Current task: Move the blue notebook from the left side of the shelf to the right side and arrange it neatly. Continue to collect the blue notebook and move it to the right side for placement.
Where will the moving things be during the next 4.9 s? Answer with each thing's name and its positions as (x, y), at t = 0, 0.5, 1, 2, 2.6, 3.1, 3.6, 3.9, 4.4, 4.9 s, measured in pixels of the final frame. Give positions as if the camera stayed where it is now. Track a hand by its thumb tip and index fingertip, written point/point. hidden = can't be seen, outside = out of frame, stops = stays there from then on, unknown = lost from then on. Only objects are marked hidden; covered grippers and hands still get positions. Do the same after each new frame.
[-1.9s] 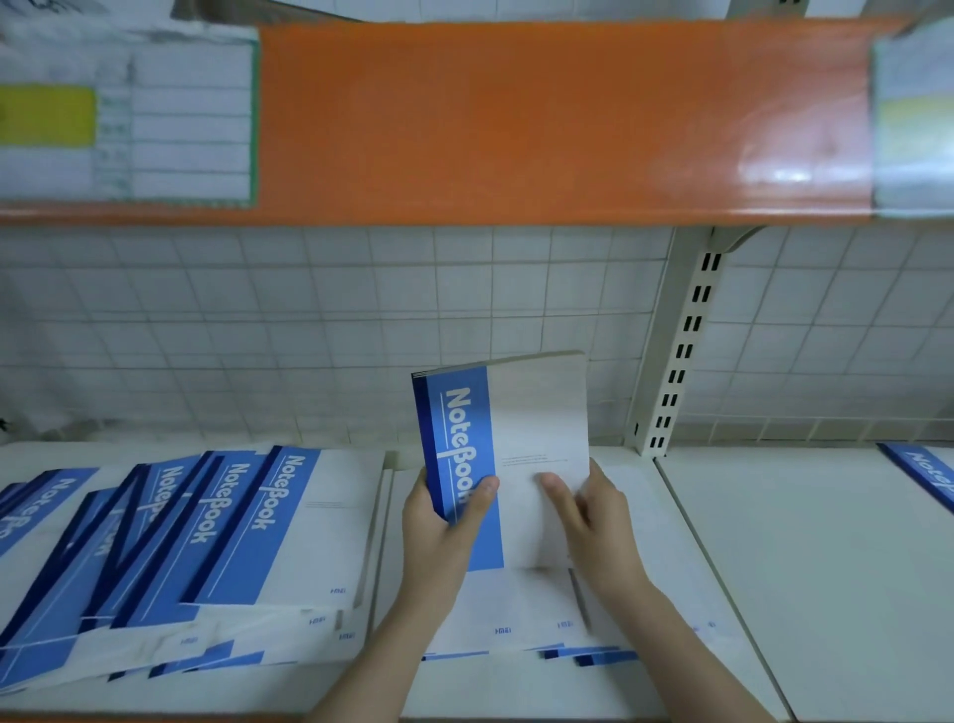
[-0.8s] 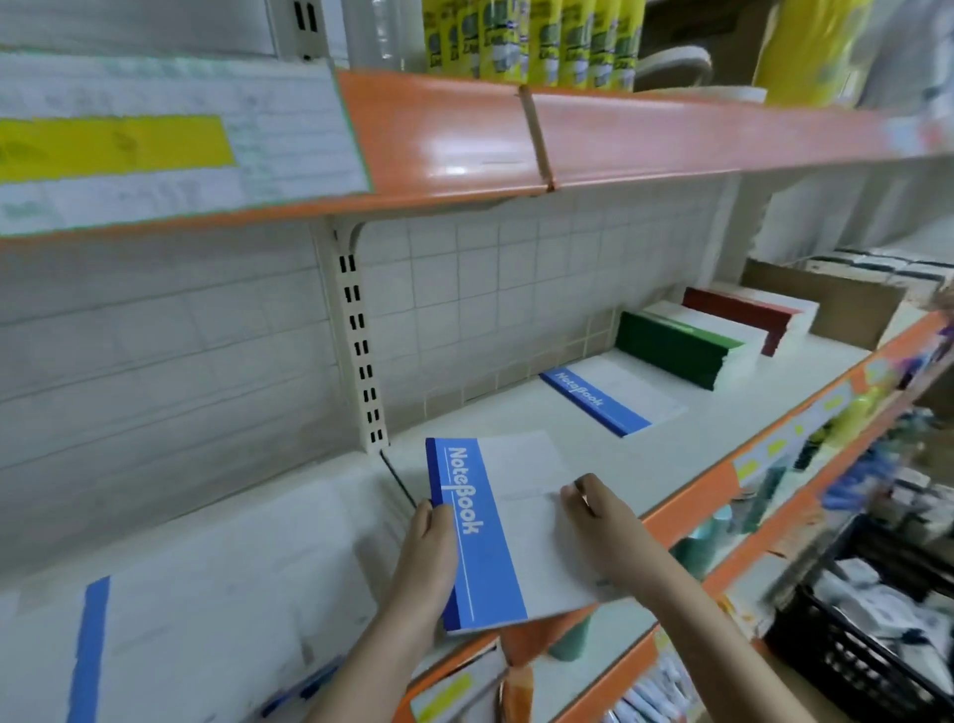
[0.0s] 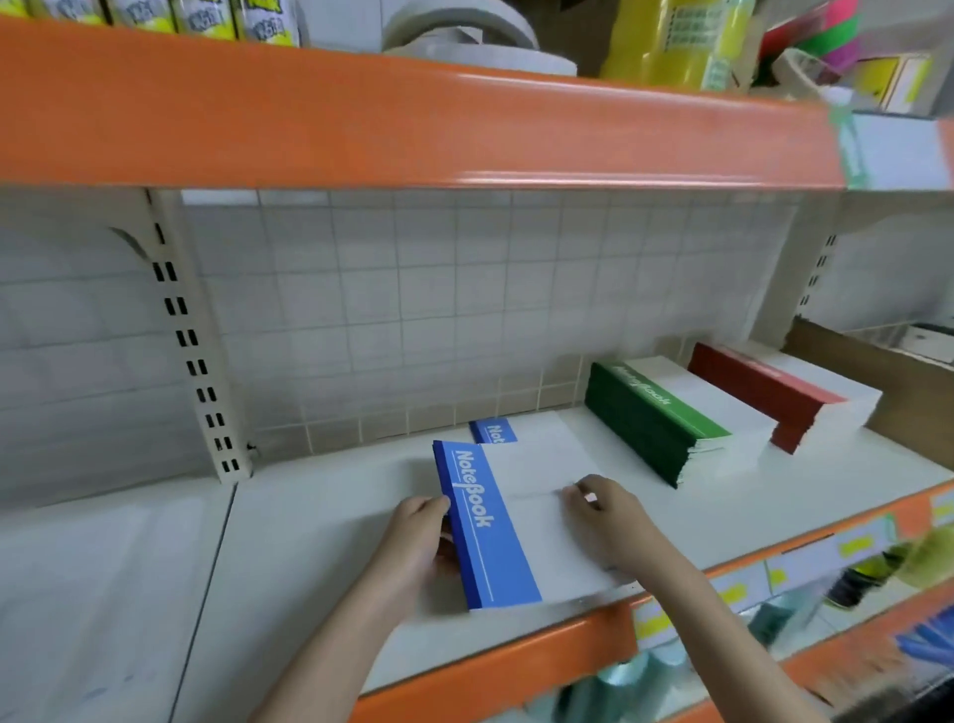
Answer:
first bunch of blue notebooks: (529, 522) (537, 475) (530, 475) (534, 471) (529, 469) (529, 469) (521, 444) stops
left hand: (442, 499)/(459, 517) (493, 461)/(487, 470) (493, 468)/(487, 481) (556, 507)/(515, 459) (545, 512)/(505, 464) (543, 515)/(502, 472) (518, 472)/(467, 452) (444, 481)/(407, 465) (263, 542)/(235, 517) outside
right hand: (567, 483)/(572, 507) (583, 437)/(595, 457) (577, 437)/(585, 449) (570, 465)/(571, 429) (595, 516)/(558, 424) (595, 518)/(556, 432) (573, 435)/(567, 418) (528, 453)/(516, 435) (343, 520)/(331, 486) (36, 633)/(37, 590)

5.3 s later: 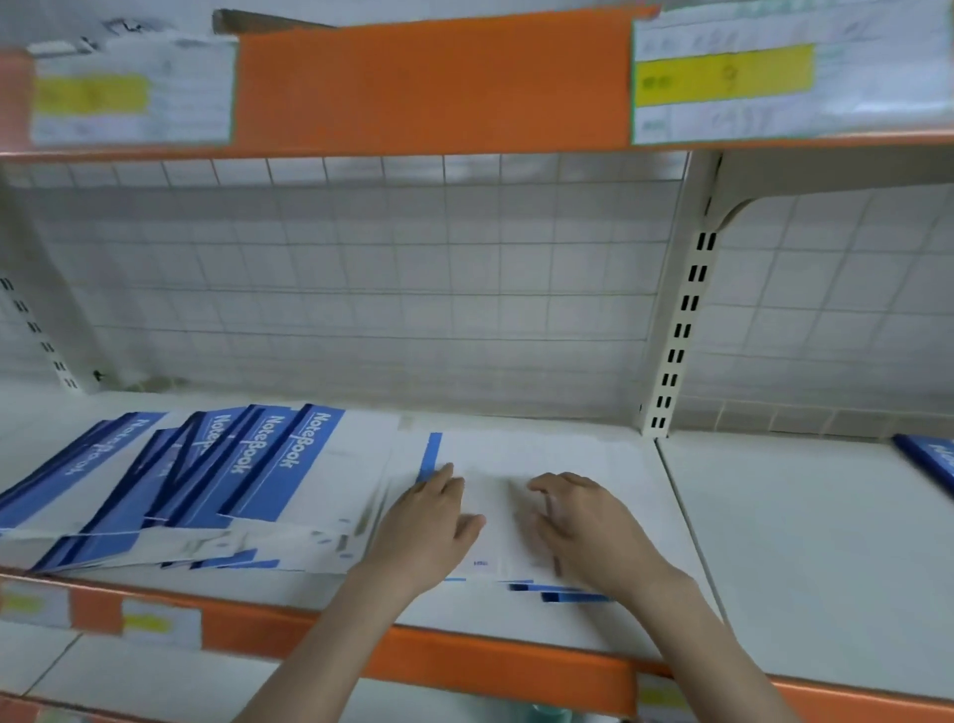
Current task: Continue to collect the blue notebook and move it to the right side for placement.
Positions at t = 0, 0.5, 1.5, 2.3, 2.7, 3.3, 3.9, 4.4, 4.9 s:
second bunch of blue notebooks: (477, 499) (491, 500) (562, 474) (560, 491) (569, 482) (578, 491) (571, 497) (541, 461) (537, 451)
left hand: (481, 510)/(463, 472) (510, 512)/(501, 463) (490, 488)/(455, 454) (514, 478)/(500, 445) (458, 457)/(477, 434) (520, 482)/(517, 443) (481, 479)/(472, 449) (499, 451)/(493, 417) (512, 435)/(497, 411)
right hand: (538, 504)/(524, 471) (518, 499)/(525, 482) (611, 475)/(610, 447) (596, 480)/(605, 455) (599, 477)/(602, 459) (606, 481)/(608, 460) (609, 483)/(609, 465) (573, 443)/(586, 420) (557, 434)/(555, 403)

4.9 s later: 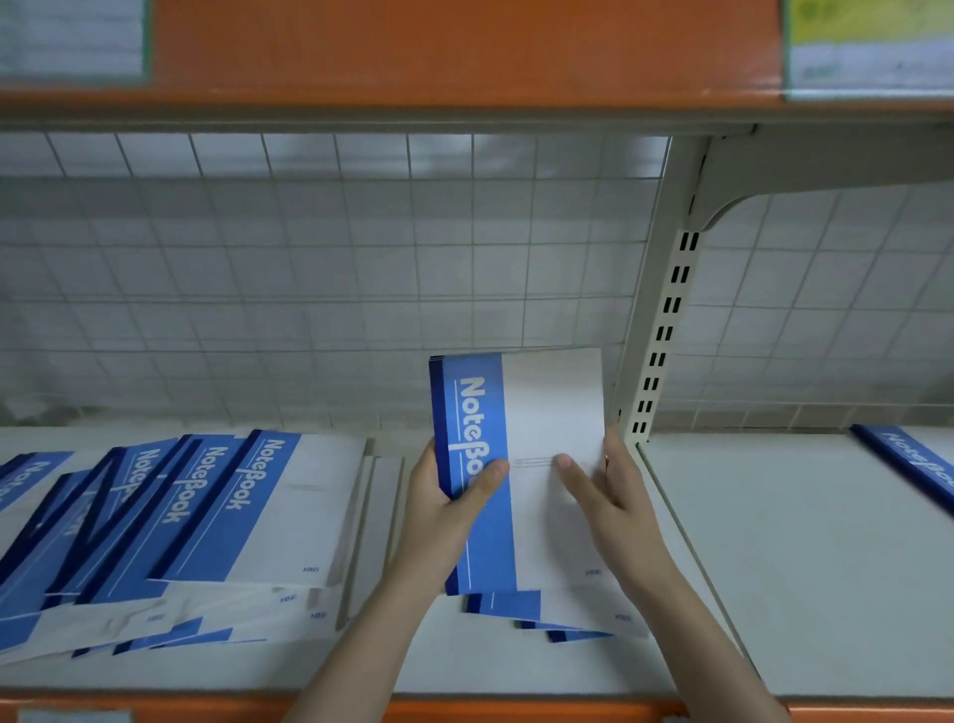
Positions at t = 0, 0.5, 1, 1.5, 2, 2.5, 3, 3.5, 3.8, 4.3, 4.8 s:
second bunch of blue notebooks: (525, 470) (583, 484) (580, 500) (595, 507) (570, 532) (559, 472) (575, 473) (578, 474) (621, 519) (826, 534) outside
single blue notebook: (544, 608) (551, 595) (409, 427) (411, 429) (534, 484) (556, 458) hidden hidden hidden hidden hidden
left hand: (507, 459)/(486, 433) (511, 532)/(492, 508) (383, 441)/(367, 437) (385, 447)/(374, 441) (491, 474)/(485, 456) (516, 477)/(513, 442) (540, 493)/(529, 447) (543, 485)/(535, 474) (565, 489)/(569, 487) (772, 505)/(799, 527) outside
right hand: (555, 454)/(551, 420) (613, 469)/(610, 467) (615, 476)/(613, 476) (629, 480)/(637, 492) (604, 477)/(587, 471) (594, 470)/(594, 424) (610, 466)/(586, 458) (638, 497)/(621, 489) (693, 519)/(697, 540) (943, 540)/(922, 541) outside

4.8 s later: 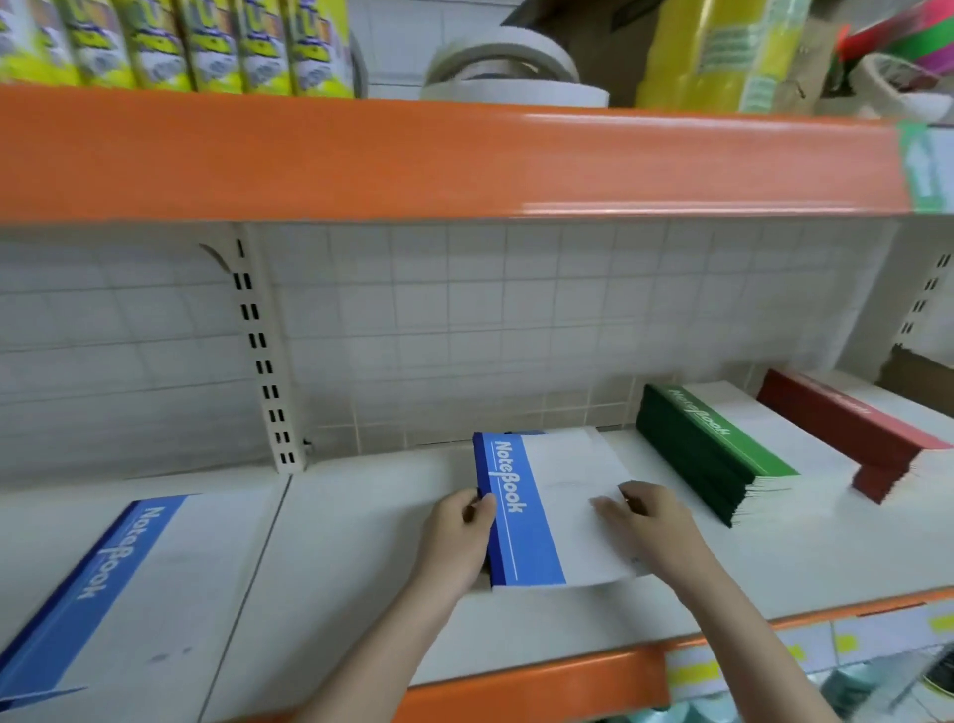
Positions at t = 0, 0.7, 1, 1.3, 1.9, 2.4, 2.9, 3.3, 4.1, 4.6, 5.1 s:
second bunch of blue notebooks: (555, 504) (577, 482) stops
third bunch of blue notebooks: (142, 589) (142, 589) (142, 589) (142, 589) (142, 589) (142, 589) (142, 589) (142, 589) (151, 584) (128, 550) (149, 542)
left hand: (488, 494)/(492, 523) (523, 476)/(527, 495) (521, 477)/(527, 490) (524, 476)/(525, 478) (581, 547)/(549, 507) (526, 483)/(479, 463) (327, 519)/(318, 500) (157, 551)/(161, 529) (114, 572)/(70, 558) (58, 510)/(87, 518) (133, 581)/(96, 555)
right hand: (596, 498)/(635, 517) (618, 468)/(652, 487) (614, 468)/(648, 486) (614, 468)/(645, 492) (612, 547)/(624, 447) (581, 477)/(601, 429) (370, 527)/(361, 492) (223, 561)/(222, 520) (112, 598)/(165, 546) (109, 568)/(113, 505) (114, 569)/(106, 499)

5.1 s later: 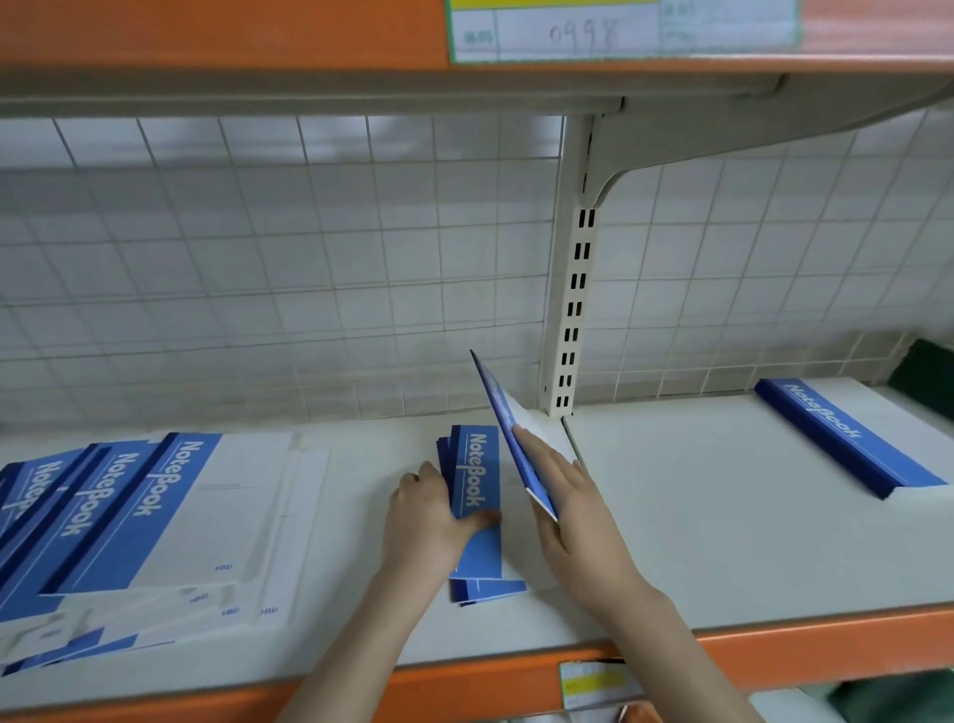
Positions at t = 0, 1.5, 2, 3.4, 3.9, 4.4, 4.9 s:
third bunch of blue notebooks: (514, 470) (503, 474) (510, 477) (492, 443) (486, 444) (483, 442) (519, 495)
left hand: (498, 505)/(445, 480) (449, 466)/(465, 457) (484, 499)/(432, 448) (454, 449)/(443, 424) (463, 451)/(441, 426) (425, 427)/(438, 417) (449, 467)/(468, 478)
right hand: (536, 490)/(512, 427) (509, 523)/(489, 449) (515, 505)/(501, 448) (548, 443)/(538, 419) (537, 454)/(517, 425) (541, 452)/(525, 434) (574, 477)/(572, 493)

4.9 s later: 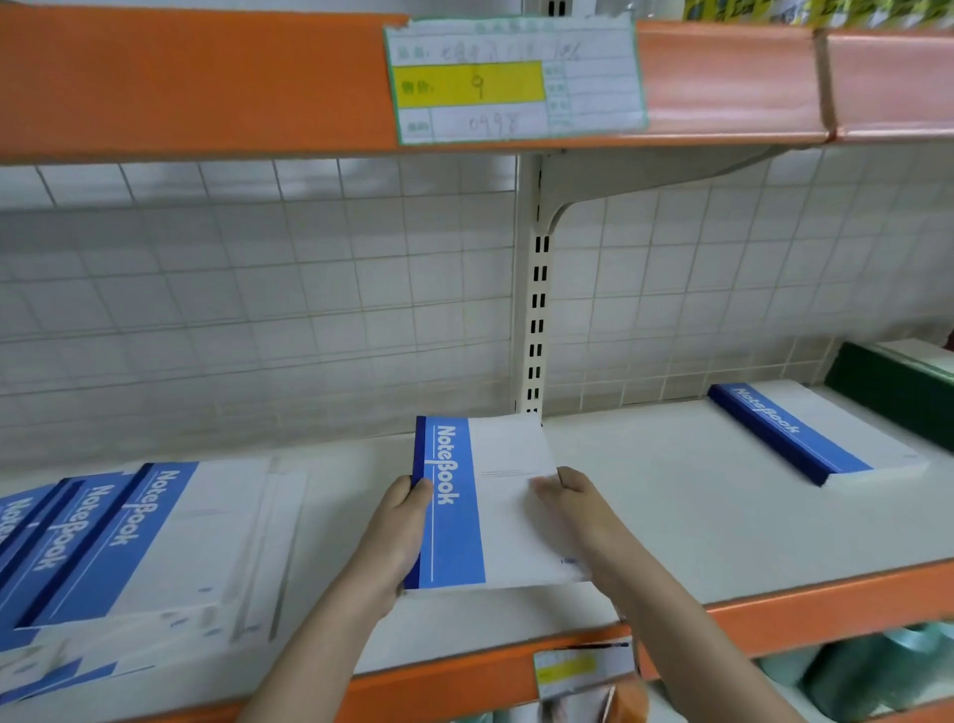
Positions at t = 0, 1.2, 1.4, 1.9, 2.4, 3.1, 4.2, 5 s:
third bunch of blue notebooks: (492, 501) (764, 435) (807, 425) (830, 415) (825, 421) (836, 419) (824, 418) (825, 416)
left hand: (424, 478)/(443, 488) (702, 422)/(713, 432) (743, 411)/(760, 421) (760, 409)/(776, 418) (758, 413)/(776, 417) (804, 412)/(779, 429) (848, 480)/(787, 441) (775, 433)/(717, 424)
right hand: (541, 481)/(540, 495) (815, 426)/(812, 440) (853, 420)/(863, 433) (871, 401)/(877, 421) (861, 412)/(868, 429) (875, 427)/(847, 407) (868, 476)/(836, 386) (809, 422)/(784, 391)

